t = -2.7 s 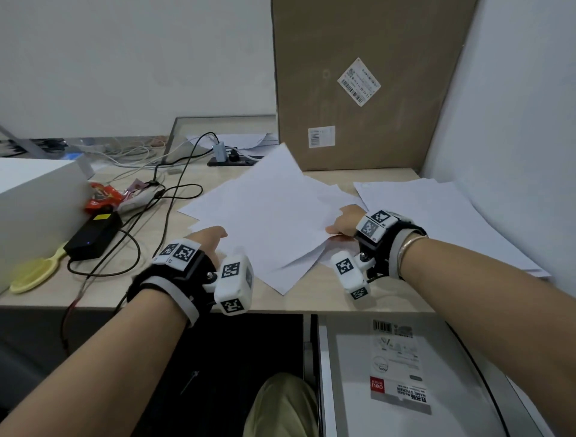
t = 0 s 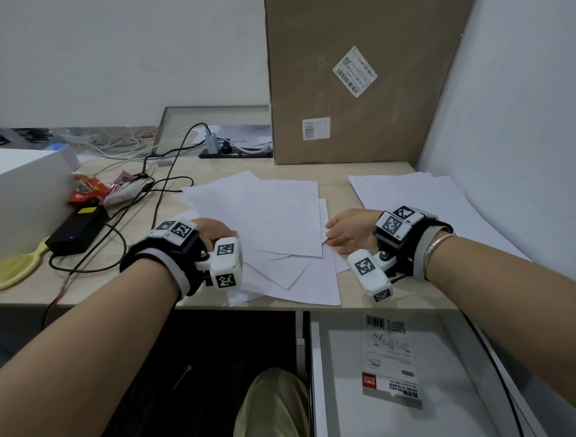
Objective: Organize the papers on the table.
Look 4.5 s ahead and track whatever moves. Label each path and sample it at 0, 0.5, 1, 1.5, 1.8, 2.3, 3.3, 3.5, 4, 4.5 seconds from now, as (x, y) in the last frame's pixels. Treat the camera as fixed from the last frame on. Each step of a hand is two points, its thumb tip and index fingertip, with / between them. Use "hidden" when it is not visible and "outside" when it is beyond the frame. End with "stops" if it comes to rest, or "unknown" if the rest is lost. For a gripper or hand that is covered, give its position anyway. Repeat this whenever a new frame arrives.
loose white paper sheets: (265, 230) (265, 168) (283, 86) (284, 81) (284, 133) (289, 148) (310, 167) (306, 191) (314, 205) (305, 217)
right hand: (329, 236)/(327, 232) (315, 178)/(323, 184) (321, 124)/(324, 119) (328, 119)/(330, 110) (326, 126)/(324, 116) (315, 157)/(316, 151) (334, 189)/(344, 188) (335, 212)/(344, 209) (359, 214)/(362, 217) (356, 219)/(364, 230)

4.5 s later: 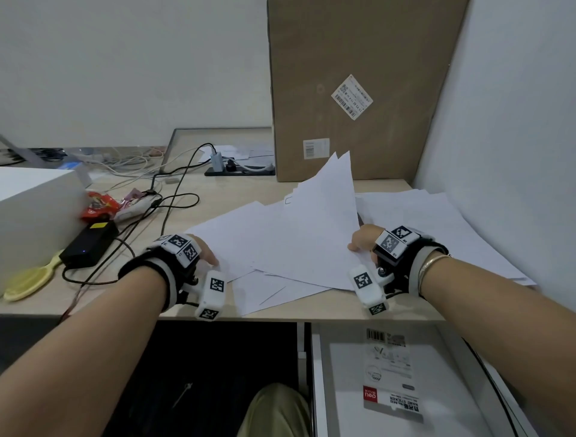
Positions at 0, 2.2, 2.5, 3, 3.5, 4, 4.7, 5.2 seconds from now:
loose white paper sheets: (306, 232) (290, 251) (285, 259) (289, 263) (293, 269) (293, 182) (289, 165) (296, 171)
left hand: (216, 262)/(202, 261) (240, 251)/(230, 256) (238, 255)/(224, 259) (247, 251)/(231, 251) (242, 262)/(229, 261) (245, 201)/(243, 204) (268, 143)/(258, 128) (287, 203)/(283, 188)
right hand: (355, 234)/(362, 244) (333, 257)/(342, 251) (330, 267)/(340, 262) (329, 260)/(340, 257) (338, 259)/(352, 260) (353, 213)/(342, 197) (318, 150)/(321, 148) (305, 202)/(309, 194)

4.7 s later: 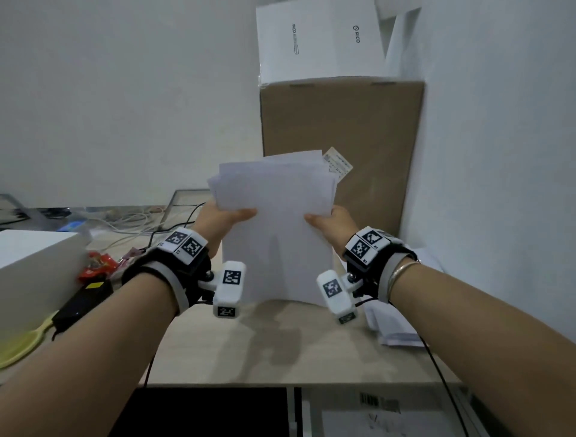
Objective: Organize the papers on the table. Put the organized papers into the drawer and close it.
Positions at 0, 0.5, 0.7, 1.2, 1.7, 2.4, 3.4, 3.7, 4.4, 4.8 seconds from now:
loose white paper sheets: (277, 230) (284, 234) (276, 241) (270, 236) (280, 227) (396, 293) (355, 299) (339, 324) (361, 365) (397, 381)
stack of white paper: (396, 315) (396, 315) (396, 315) (396, 315) (396, 315) (396, 315) (440, 337) outside hidden hidden
left hand: (258, 212)/(249, 198) (275, 265)/(272, 248) (258, 246)/(256, 235) (249, 198)/(248, 188) (263, 250)/(259, 244) (374, 308)/(363, 307) (326, 316)/(308, 312) (307, 342)/(287, 339) (336, 407)/(350, 427) (375, 411)/(378, 422)
right hand: (303, 216)/(305, 213) (292, 262)/(297, 253) (301, 257)/(303, 250) (291, 222)/(301, 209) (325, 274)/(321, 272) (446, 307)/(450, 296) (408, 342)/(410, 322) (397, 363)/(404, 353) (456, 389)/(448, 395) (462, 414)/(469, 433)

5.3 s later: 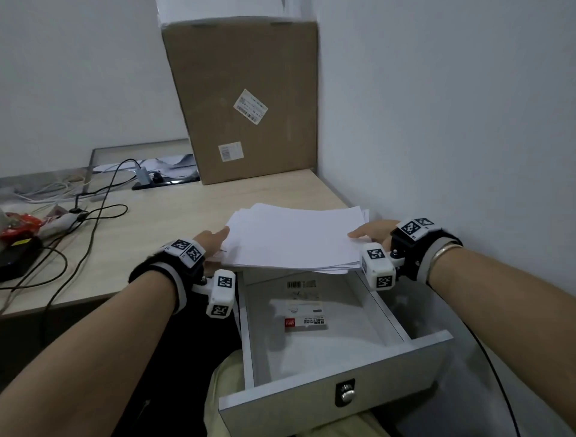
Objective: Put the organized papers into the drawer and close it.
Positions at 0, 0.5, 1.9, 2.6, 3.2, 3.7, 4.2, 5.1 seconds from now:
loose white paper sheets: (293, 237) (292, 239) (253, 186) (254, 187) (256, 191) (255, 193) (252, 188) (218, 151)
left hand: (228, 227)/(217, 248) (232, 236)/(222, 252) (202, 168)/(205, 165) (208, 165)/(201, 161) (210, 176)/(206, 176) (211, 187)/(212, 183) (211, 186)/(206, 190) (191, 154)/(190, 146)
right hand: (349, 239)/(356, 245) (345, 242)/(350, 247) (298, 171)/(298, 171) (291, 163)/(296, 163) (292, 177)/(294, 173) (293, 181)/(293, 171) (291, 179)/(293, 176) (279, 176)/(276, 172)

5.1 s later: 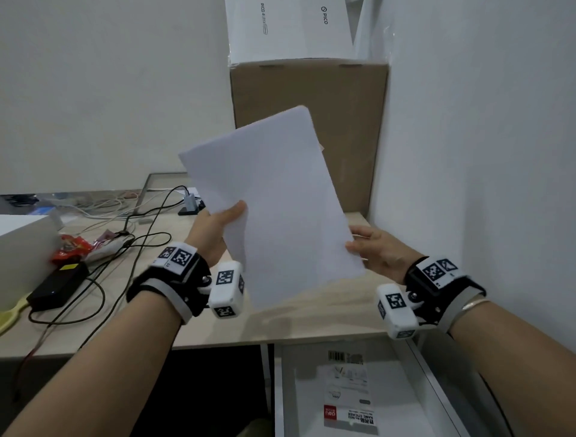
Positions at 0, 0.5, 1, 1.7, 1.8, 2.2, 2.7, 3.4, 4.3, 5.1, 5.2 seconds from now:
loose white paper sheets: (275, 205) (288, 230) (294, 228) (288, 195) (278, 204) (288, 230) (288, 249) (287, 249) (290, 249) (333, 318) (350, 325)
left hand: (245, 206)/(245, 196) (263, 219)/(262, 212) (266, 230)/(260, 229) (240, 219)/(244, 210) (235, 219)/(236, 211) (237, 223)/(235, 217) (247, 235)/(241, 227) (241, 236)/(240, 225) (249, 259)/(243, 254) (259, 288)/(246, 287) (260, 290)/(239, 293)
right hand: (342, 245)/(334, 232) (312, 237)/(311, 226) (315, 234)/(318, 224) (352, 211)/(351, 200) (359, 218)/(351, 209) (335, 230)/(336, 218) (333, 239)/(336, 230) (334, 230)/(335, 218) (330, 253)/(332, 242) (391, 334)/(384, 316) (409, 353)/(401, 336)

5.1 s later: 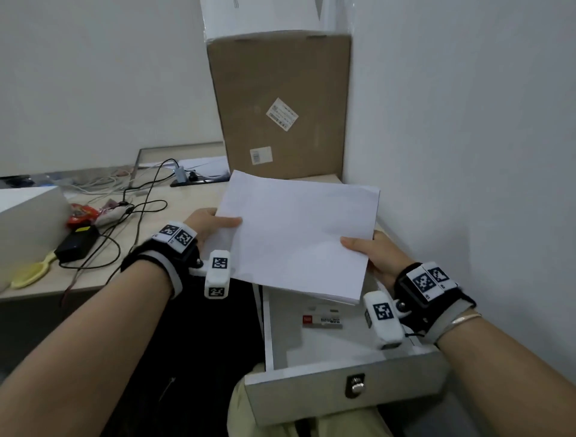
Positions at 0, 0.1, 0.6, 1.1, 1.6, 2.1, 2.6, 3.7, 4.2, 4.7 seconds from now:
loose white paper sheets: (299, 234) (311, 237) (338, 258) (331, 324) (342, 366) (333, 321) (323, 307) (334, 333) (334, 333) hidden
white desk drawer: (340, 356) (340, 356) (340, 356) (340, 356) (340, 356) (340, 356) (340, 356) (340, 356) (328, 313) (317, 280)
left hand: (244, 220)/(235, 224) (245, 220)/(230, 230) (309, 251)/(314, 265) (286, 319)/(284, 333) (293, 362)/(296, 377) (284, 338)/(288, 351) (284, 323)/(281, 331) (316, 333)/(324, 333) (291, 328)/(295, 323) (275, 293)/(274, 281)
right hand: (340, 241)/(337, 232) (351, 251)/(348, 242) (360, 272)/(363, 268) (428, 324)/(417, 336) (411, 360)/(408, 361) (371, 325)/(372, 319) (363, 313)/(357, 307) (369, 371)/(369, 373) (345, 319)/(344, 317) (317, 284)/(321, 278)

